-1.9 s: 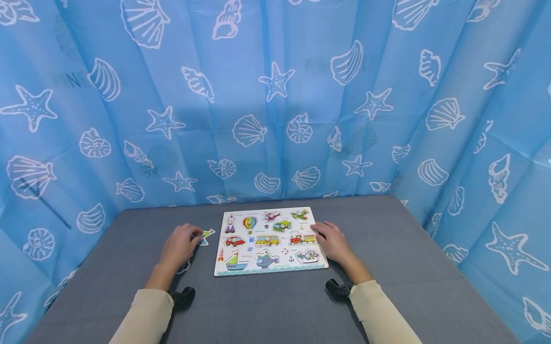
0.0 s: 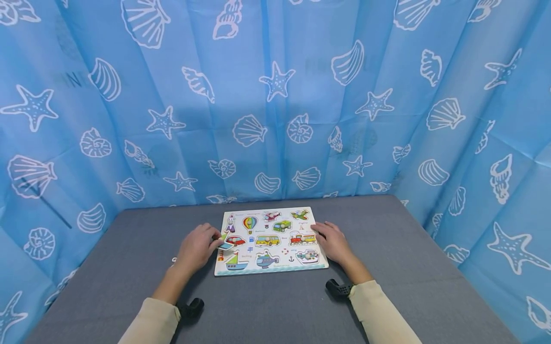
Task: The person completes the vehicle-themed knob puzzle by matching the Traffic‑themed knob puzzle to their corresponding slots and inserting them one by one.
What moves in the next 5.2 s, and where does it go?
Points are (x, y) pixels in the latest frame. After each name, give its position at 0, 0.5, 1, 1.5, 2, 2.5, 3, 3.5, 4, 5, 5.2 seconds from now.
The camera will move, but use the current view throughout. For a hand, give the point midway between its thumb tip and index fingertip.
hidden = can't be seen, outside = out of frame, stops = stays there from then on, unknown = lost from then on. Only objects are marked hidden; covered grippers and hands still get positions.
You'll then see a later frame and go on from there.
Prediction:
sailboat puzzle piece: (223, 242) (232, 253) (235, 260) stops
blue submarine puzzle piece: (181, 264) (181, 264) (181, 264) (181, 264) (181, 264) (181, 264) (181, 264) (181, 264) (180, 263) (191, 257) (196, 253)
left hand: (227, 241) (235, 253) (240, 261) (240, 263) (240, 262) (225, 249) (202, 242) (186, 256) (185, 262) (196, 258) (202, 254)

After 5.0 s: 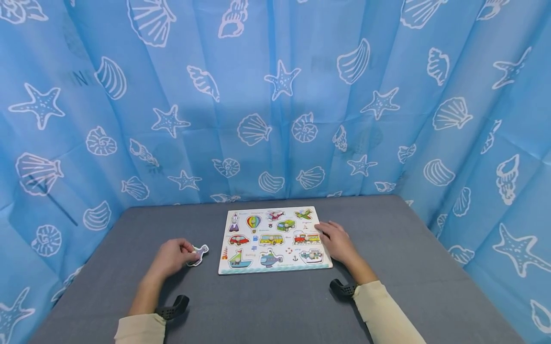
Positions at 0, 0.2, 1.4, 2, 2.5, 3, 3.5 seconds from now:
blue submarine puzzle piece: (195, 255) (201, 251) (249, 259) (264, 258) (271, 258) stops
left hand: (200, 257) (206, 252) (256, 256) (267, 258) (276, 257) stops

